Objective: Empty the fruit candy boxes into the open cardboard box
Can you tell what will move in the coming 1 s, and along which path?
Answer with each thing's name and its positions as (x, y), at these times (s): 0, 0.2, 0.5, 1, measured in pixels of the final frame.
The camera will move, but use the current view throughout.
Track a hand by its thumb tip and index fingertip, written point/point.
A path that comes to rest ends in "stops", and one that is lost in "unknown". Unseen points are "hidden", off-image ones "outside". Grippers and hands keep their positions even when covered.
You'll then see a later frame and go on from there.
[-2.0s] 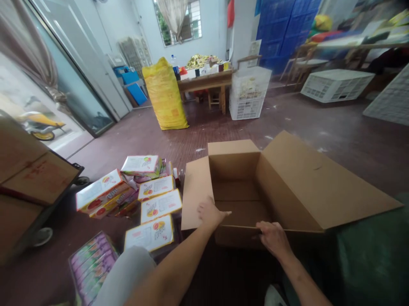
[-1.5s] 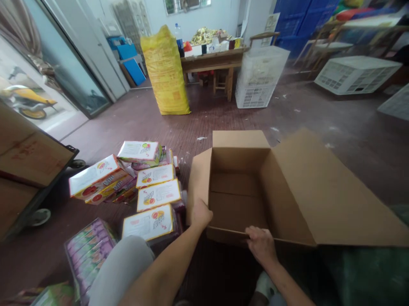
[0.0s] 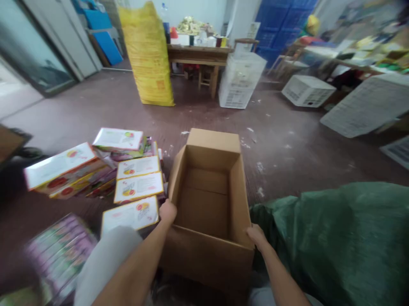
open brown cardboard box: (208, 200) (219, 207) (215, 210) (215, 210)
left hand: (170, 206)/(170, 205) (177, 212)/(175, 209) (164, 222)/(158, 200) (149, 234)/(154, 198)
right hand: (244, 228)/(241, 227) (252, 241)/(251, 244) (240, 238)/(251, 229) (213, 259)/(214, 239)

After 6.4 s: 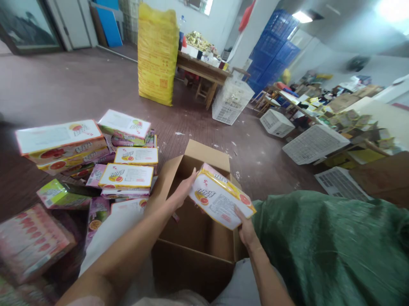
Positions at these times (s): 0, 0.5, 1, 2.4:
left hand: (192, 167)/(201, 178) (191, 167)/(201, 180) (190, 171)/(198, 178) (196, 179)/(196, 170)

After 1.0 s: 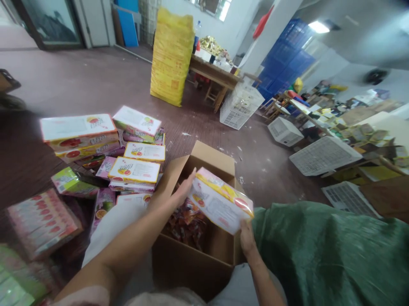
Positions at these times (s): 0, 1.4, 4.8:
purple passion fruit candy box: (104, 208) (104, 208) (83, 222)
left hand: (196, 170)/(203, 177) (203, 178)/(203, 169) (90, 207)/(84, 211)

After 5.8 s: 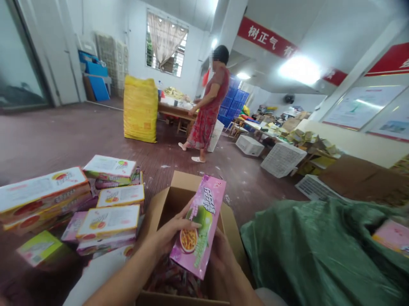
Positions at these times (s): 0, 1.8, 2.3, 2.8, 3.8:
purple passion fruit candy box: (199, 225) (204, 237) (204, 225) (203, 224) (190, 271)
left hand: (197, 225)/(201, 201) (180, 210)/(180, 210) (183, 202)/(185, 210) (185, 203)/(188, 206) (164, 196)/(169, 202)

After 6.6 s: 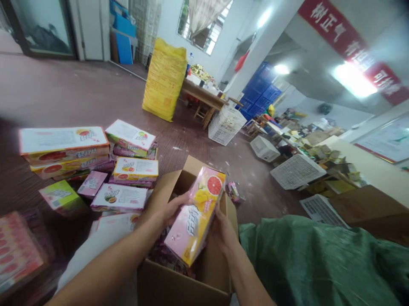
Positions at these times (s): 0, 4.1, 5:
yellow and white grapefruit candy box: (196, 214) (216, 205) (236, 195)
right hand: (218, 204)/(210, 201) (233, 220)/(233, 211) unknown

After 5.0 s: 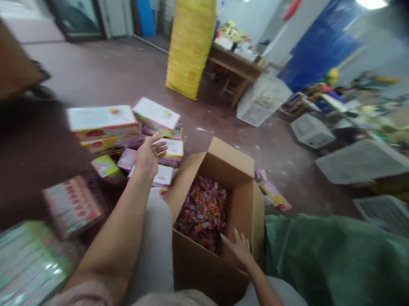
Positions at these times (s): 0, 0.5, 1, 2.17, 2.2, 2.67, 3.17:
orange and white grapefruit candy box: (158, 193) (149, 199) (144, 201) (247, 208) (249, 210) (238, 202) (237, 200)
left hand: (156, 137)/(162, 140) (149, 208)/(153, 192) (144, 214)/(145, 195) unknown

